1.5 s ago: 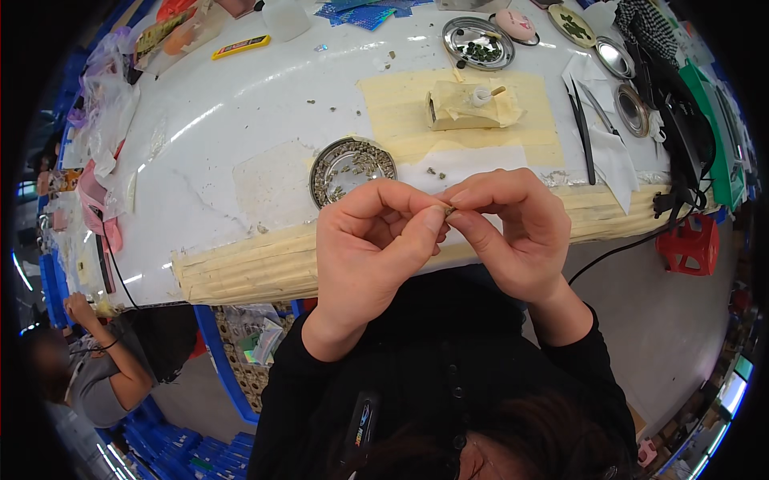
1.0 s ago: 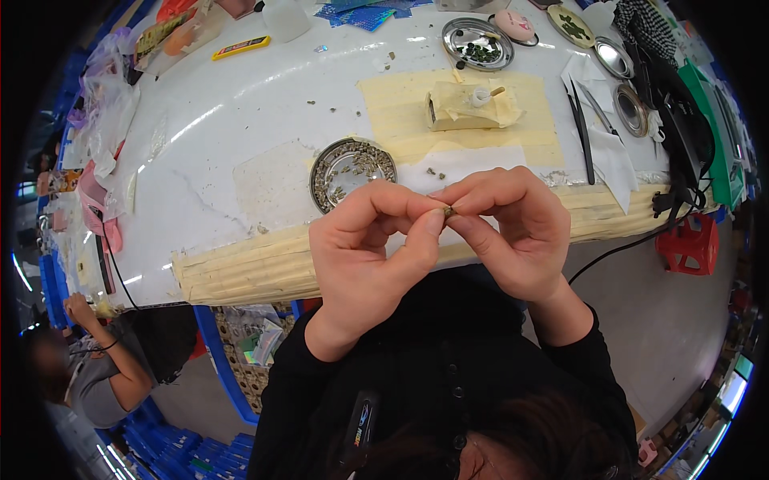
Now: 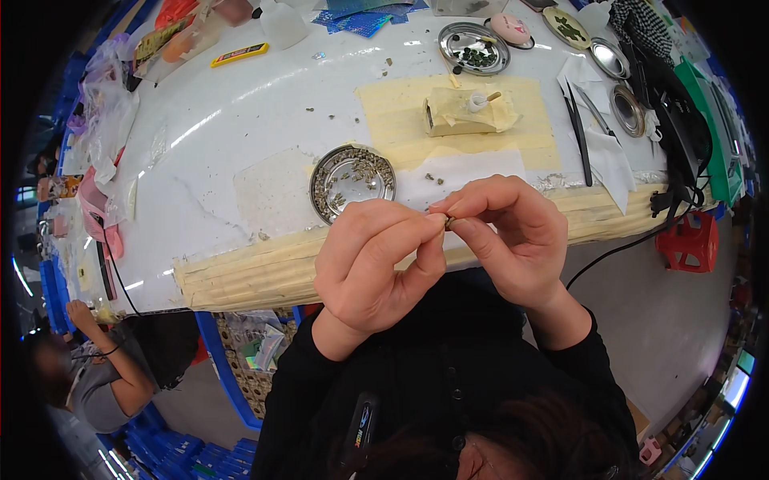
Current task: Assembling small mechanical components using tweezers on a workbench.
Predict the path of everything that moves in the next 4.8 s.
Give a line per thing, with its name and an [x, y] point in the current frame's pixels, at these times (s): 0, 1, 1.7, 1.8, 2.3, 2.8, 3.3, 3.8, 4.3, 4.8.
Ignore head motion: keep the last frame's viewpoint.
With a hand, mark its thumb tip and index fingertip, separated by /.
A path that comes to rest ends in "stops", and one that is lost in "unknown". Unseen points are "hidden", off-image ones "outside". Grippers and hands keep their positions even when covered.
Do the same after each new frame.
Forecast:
left hand: [432, 223]/[434, 214] [433, 238]/[428, 222] [435, 226]/[433, 215] [434, 223]/[432, 212] [434, 221]/[437, 211] [432, 218]/[435, 208] [432, 225]/[426, 215] stops

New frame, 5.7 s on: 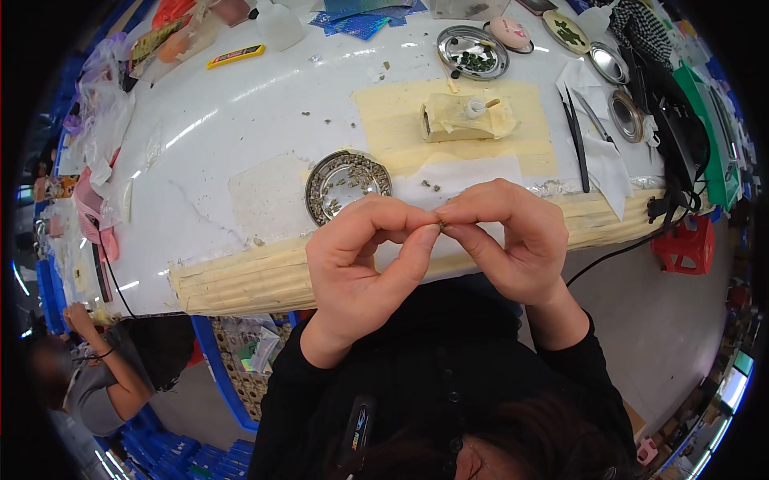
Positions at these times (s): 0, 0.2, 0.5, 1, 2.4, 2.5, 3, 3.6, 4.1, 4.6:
small brass-colored metal component: [441, 226] [440, 220] [427, 207] [426, 204] [443, 215] [443, 216] [442, 213] [437, 205] [434, 209] [444, 219]
needle applicator with tan handle: [493, 103] [493, 103] [493, 103] [506, 106] [507, 187] [507, 194] [555, 148] [491, 102] stops
left hand: [428, 239]/[426, 222] [426, 235]/[423, 218] [412, 223]/[409, 209] [412, 220]/[406, 206] [429, 229]/[427, 217] [429, 229]/[427, 217] [427, 228]/[425, 213] [421, 209]/[419, 202] [418, 214]/[416, 208] [433, 234]/[426, 224]
right hand: [445, 227]/[444, 210] [447, 224]/[448, 202] [524, 118]/[527, 99] [513, 110]/[524, 105] unknown

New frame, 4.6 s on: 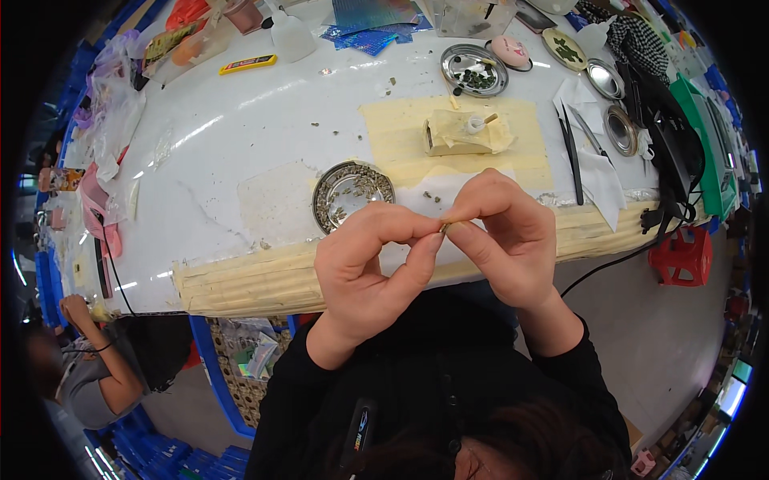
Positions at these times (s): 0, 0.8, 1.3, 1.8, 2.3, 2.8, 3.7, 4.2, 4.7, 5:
left hand: [432, 242]/[426, 232] [421, 232]/[426, 226] [423, 237]/[423, 223] [424, 237]/[427, 220] [424, 230]/[426, 221] [423, 232]/[431, 222] [423, 233]/[424, 228] [418, 237]/[424, 228] [422, 239]/[429, 230] [424, 233]/[423, 225]

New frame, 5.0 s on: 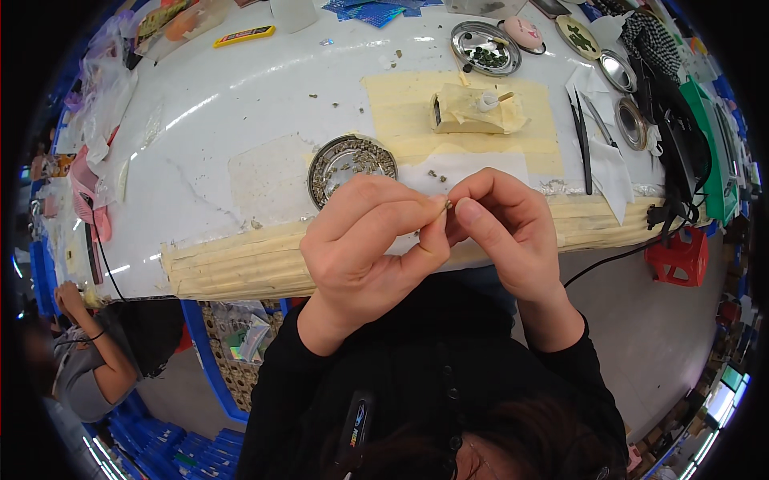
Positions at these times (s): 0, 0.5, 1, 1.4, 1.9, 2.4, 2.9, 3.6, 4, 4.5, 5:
small brass-colored metal component: [449, 204] [447, 201] [450, 209] [454, 214] [447, 208] [450, 207] [449, 232] [455, 220] [461, 231] [456, 218] [455, 218]
left hand: [432, 214]/[432, 205] [420, 208]/[432, 200] [430, 213]/[437, 206] [430, 217]/[441, 214] [431, 219]/[433, 210] [436, 219]/[436, 213] [437, 240]/[433, 237] [438, 225]/[438, 225] [445, 234]/[445, 234] [435, 217]/[438, 223] [442, 222]/[441, 222]
right hand: [464, 208]/[448, 203] [457, 205]/[458, 190] [460, 213]/[456, 198] [467, 208]/[455, 200] [450, 210]/[462, 200] [449, 208]/[461, 197] [457, 229]/[457, 218] [456, 221]/[462, 209] [458, 225]/[458, 214] [463, 225]/[462, 212] [454, 220]/[462, 207]

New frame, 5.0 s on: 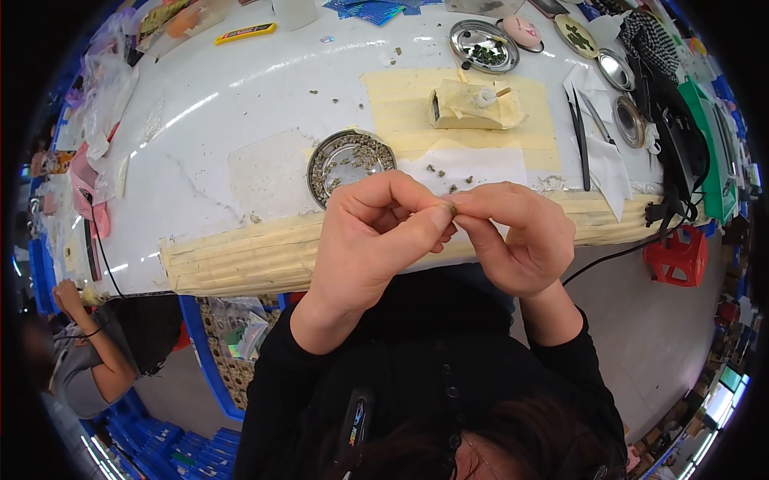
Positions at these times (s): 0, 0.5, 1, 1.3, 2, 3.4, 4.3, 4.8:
small brass-colored metal component: [453, 210] [453, 239] [450, 208] [454, 212] [454, 214] [457, 211] stops
left hand: [440, 214]/[439, 214] [441, 246]/[434, 246] [433, 205]/[436, 212] [440, 214]/[440, 218] [440, 213]/[440, 219] [439, 214]/[439, 220] [442, 214]/[444, 217] [446, 220]/[448, 210]
right hand: [451, 212]/[459, 199] [459, 232]/[454, 220] [446, 216]/[457, 199] [453, 212]/[457, 196] [455, 224]/[461, 209] [463, 215]/[462, 199] stops

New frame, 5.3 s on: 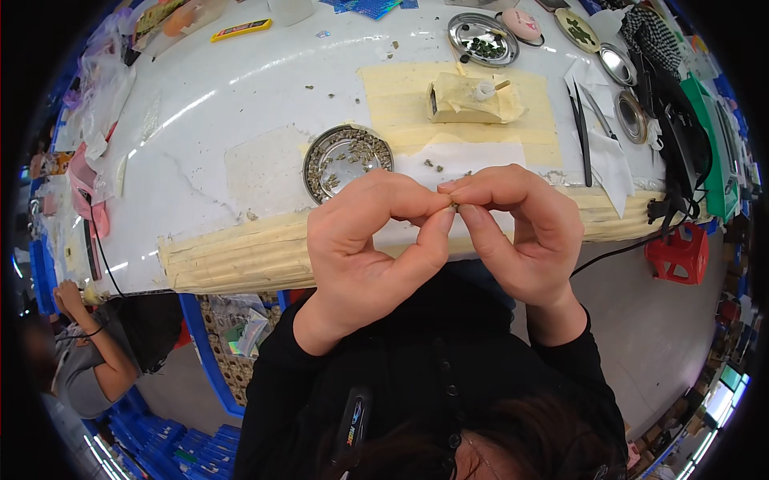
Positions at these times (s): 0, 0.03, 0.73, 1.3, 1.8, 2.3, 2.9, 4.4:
small brass-colored metal component: [455, 206] [455, 206] [458, 205] [454, 203] [453, 205] [447, 207] [440, 206] [417, 193]
left hand: [439, 219]/[440, 206] [439, 218]/[439, 206] [441, 219]/[443, 203] [436, 217]/[436, 205] [436, 206]/[440, 208] [431, 216]/[436, 206] [420, 214]/[422, 205] [401, 208]/[406, 192]
right hand: [461, 206]/[459, 190] [460, 206]/[459, 190] [467, 206]/[461, 190] [466, 206]/[459, 189] [454, 202]/[457, 191] [452, 199]/[455, 189] [445, 201]/[440, 189] [434, 209]/[449, 201]

